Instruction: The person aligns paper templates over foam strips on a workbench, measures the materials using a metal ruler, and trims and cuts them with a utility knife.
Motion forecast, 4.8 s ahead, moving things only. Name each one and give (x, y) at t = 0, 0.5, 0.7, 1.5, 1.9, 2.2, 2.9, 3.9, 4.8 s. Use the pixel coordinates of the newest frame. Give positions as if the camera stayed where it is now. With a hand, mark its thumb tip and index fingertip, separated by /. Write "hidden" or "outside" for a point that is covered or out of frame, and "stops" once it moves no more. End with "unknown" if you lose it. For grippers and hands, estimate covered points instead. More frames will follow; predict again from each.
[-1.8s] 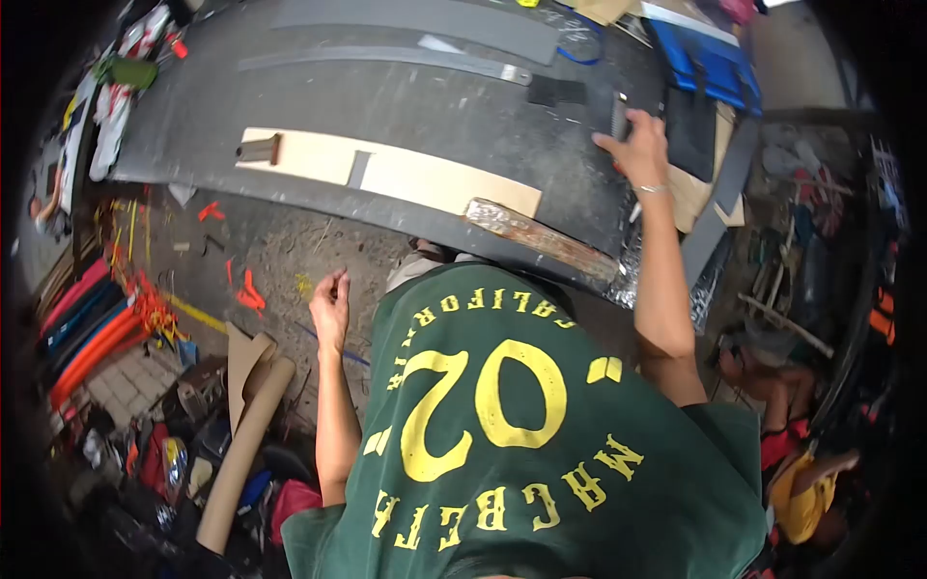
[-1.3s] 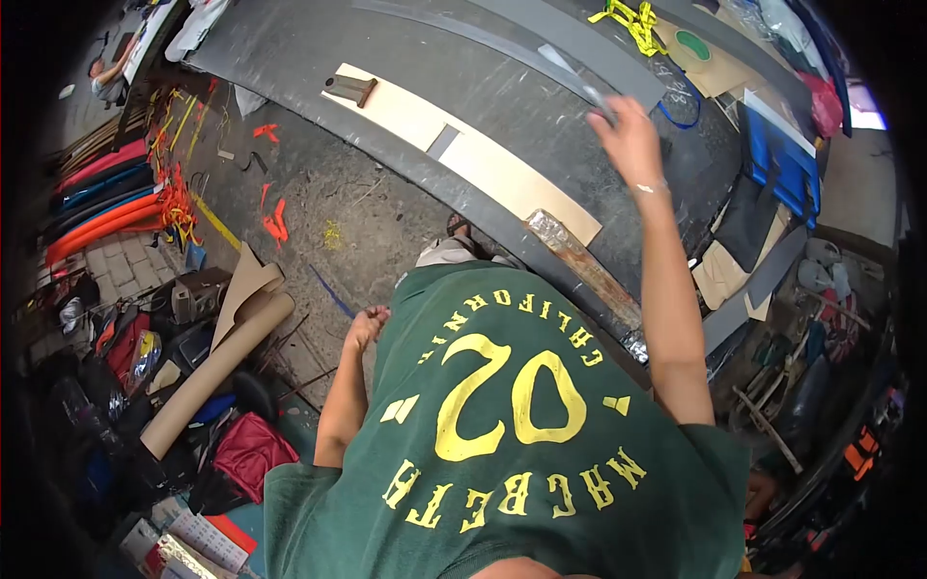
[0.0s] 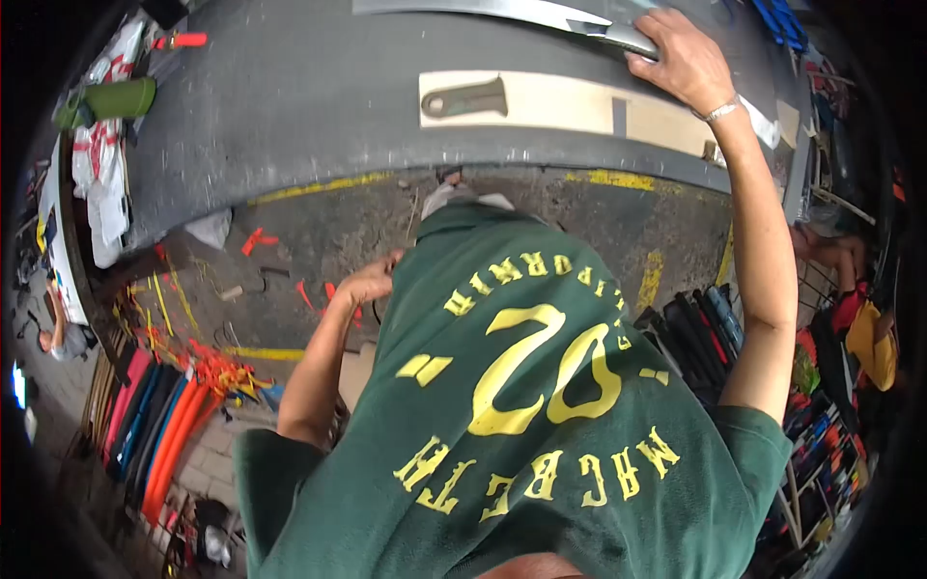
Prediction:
long metal ruler: (533, 10) (615, 175) (612, 205) (570, 173) (586, 147) (591, 156) (591, 140) stops
gray utility knife: (620, 36) (648, 240) (643, 271) (595, 254) (605, 232) (627, 235) (615, 185) (610, 181) (610, 175)
left hand: (414, 282)/(418, 263) (475, 347)/(486, 330) (485, 371)/(498, 356) (371, 283)/(376, 259) (585, 150)/(595, 111) (604, 130)/(607, 74) (608, 124)/(610, 84) (610, 128)/(621, 90) (604, 128)/(611, 88)
right hand: (639, 51)/(641, 23) (640, 254)/(649, 239) (634, 283)/(642, 269) (582, 246)/(588, 251) (594, 226)/(598, 230) (622, 231)/(628, 228) (602, 179)/(594, 182) (608, 175)/(603, 179) (608, 175)/(601, 173)

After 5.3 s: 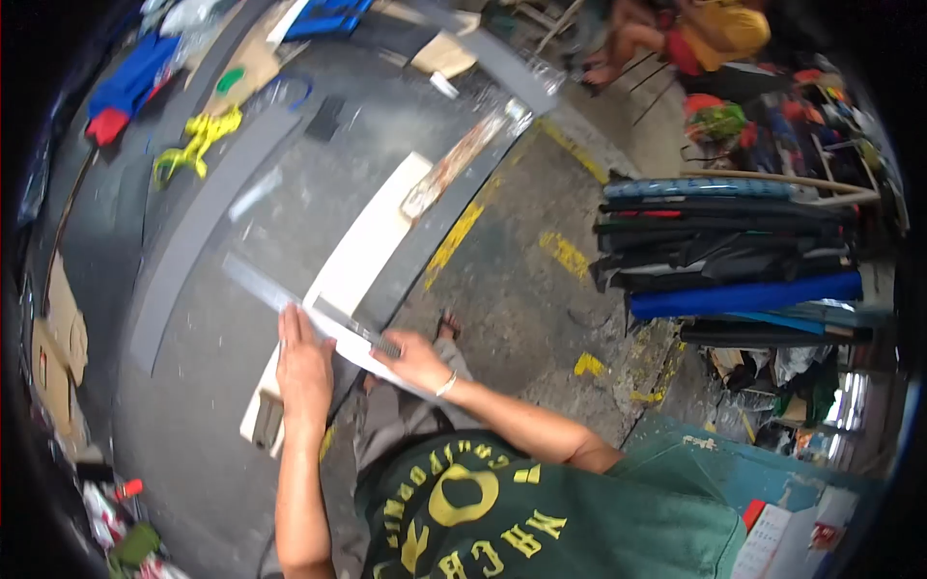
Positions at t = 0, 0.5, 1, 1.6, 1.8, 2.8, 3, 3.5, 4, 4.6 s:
gray utility knife: (377, 340) (380, 334) (379, 330) (378, 329) (378, 329) (379, 328) (379, 329) (379, 329) (348, 332) (329, 331)
right hand: (372, 350)/(380, 345) (366, 350)/(368, 353) (365, 349)/(368, 354) (362, 348)/(367, 352) (362, 347)/(367, 352) (364, 348)/(367, 352) (364, 348)/(367, 353) (364, 348)/(368, 353) (366, 347)/(348, 316) (354, 348)/(325, 321)

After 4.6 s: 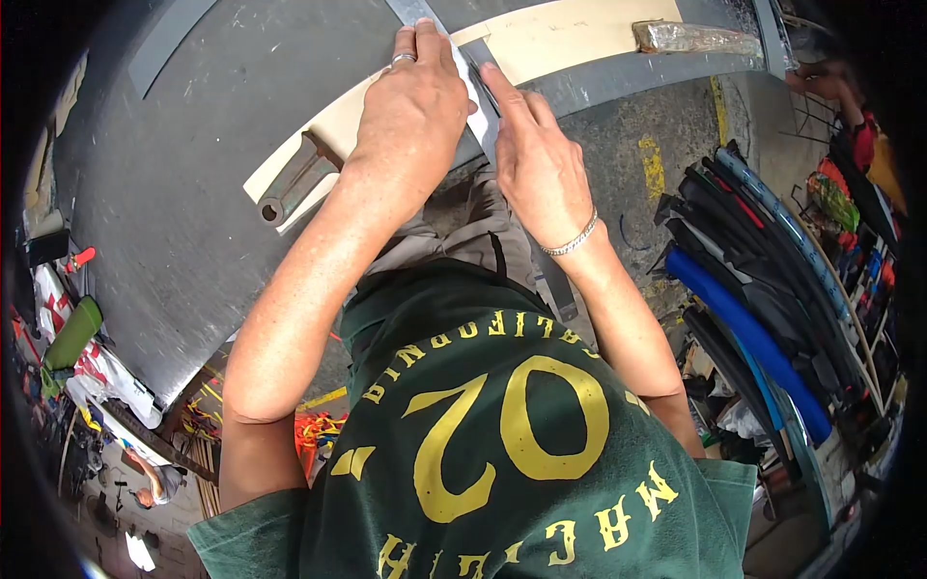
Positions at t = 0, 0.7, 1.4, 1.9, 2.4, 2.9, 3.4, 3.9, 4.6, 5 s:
long metal ruler: (482, 126) (485, 129) (489, 131) (484, 131) (485, 133) (496, 139) (490, 134) stops
gray utility knife: (487, 90) (476, 78) (506, 101) (489, 93) (486, 91) (516, 140) (491, 93) (489, 93) (497, 102) (490, 91)
right hand: (507, 132)/(493, 73) (508, 146)/(491, 80) (528, 148)/(517, 85) (508, 133)/(493, 74) (507, 133)/(492, 72) (534, 184)/(524, 123) (511, 134)/(498, 76) (506, 128)/(494, 72) (514, 143)/(504, 82) (507, 131)/(494, 73)

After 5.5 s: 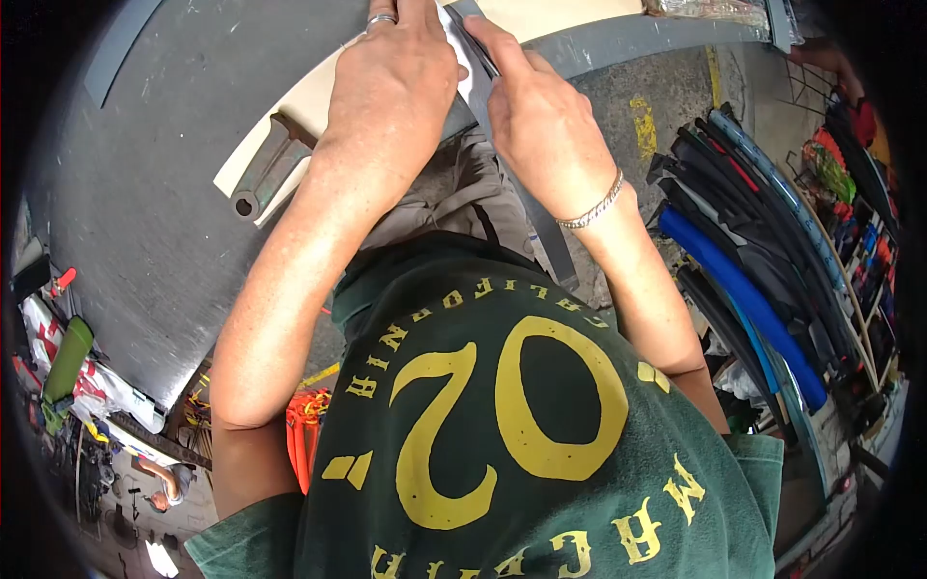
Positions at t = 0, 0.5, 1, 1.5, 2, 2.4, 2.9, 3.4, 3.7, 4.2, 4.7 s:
long metal ruler: (479, 104) (488, 106) (494, 108) (530, 67) (533, 62) (533, 61) (529, 59) stops
gray utility knife: (477, 51) (503, 89) (555, 138) (595, 142) (574, 78) stops
left hand: (441, 73)/(414, 16) (443, 69)/(415, 9) (454, 60)/outside outside outside stops
right hand: (501, 84)/(473, 20) (517, 131)/(505, 64) (538, 146)/(555, 117) (570, 139)/(574, 149) (550, 86)/(557, 105) (541, 81)/(552, 101) (535, 84)/(551, 103) stops

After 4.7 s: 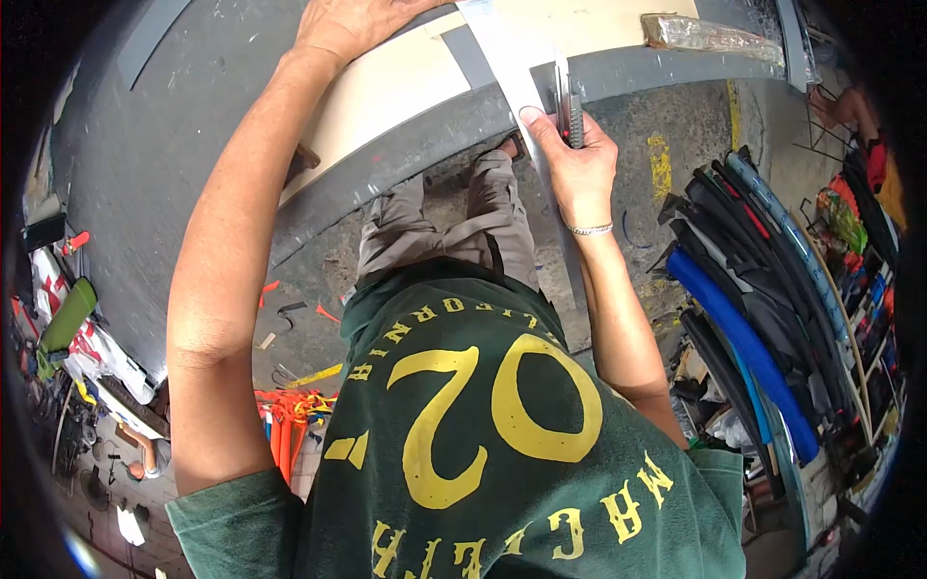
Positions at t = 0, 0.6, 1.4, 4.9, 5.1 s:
long metal ruler: (520, 93) (521, 96) (516, 71) (518, 52) (517, 59)
gray utility knife: (569, 107) (567, 106) (495, 73) (491, 67) (502, 95)
right hand: (525, 115)/(543, 131) (526, 116)/(545, 133) (514, 119)/(508, 55) (509, 109)/(495, 46) (528, 155)/(513, 89)

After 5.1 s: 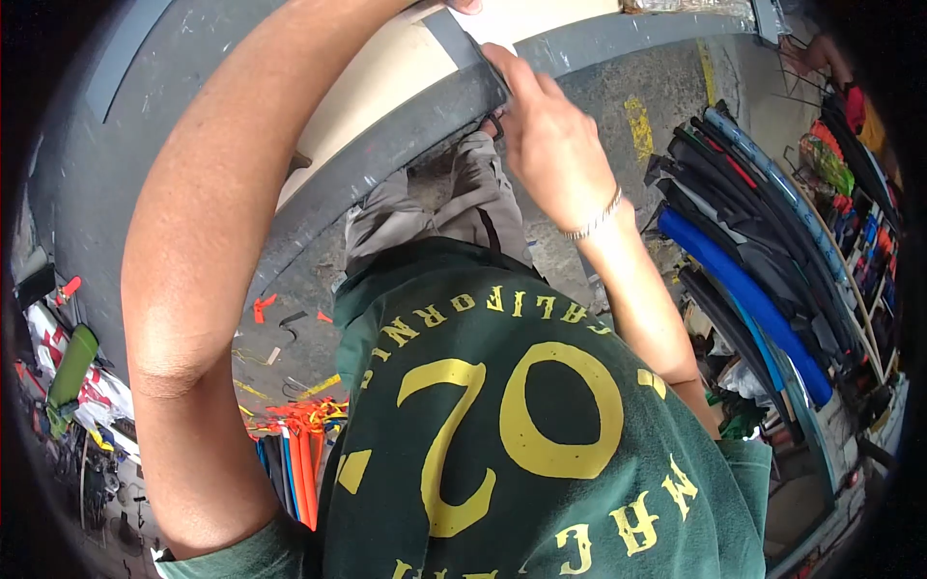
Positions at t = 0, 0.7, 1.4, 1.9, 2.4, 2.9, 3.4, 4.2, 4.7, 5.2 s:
long metal ruler: (498, 36) (502, 26) (495, 22) (505, 48) (514, 75) (522, 102) (587, 103) outside outside (176, 95)
gray utility knife: (491, 71) (480, 43) (475, 42) (543, 101) (591, 155) (624, 198) (637, 212) (735, 122) (444, 35) (312, 87)
right hand: (523, 126)/(502, 64) (503, 91)/(488, 25) (500, 90)/(485, 26) unknown

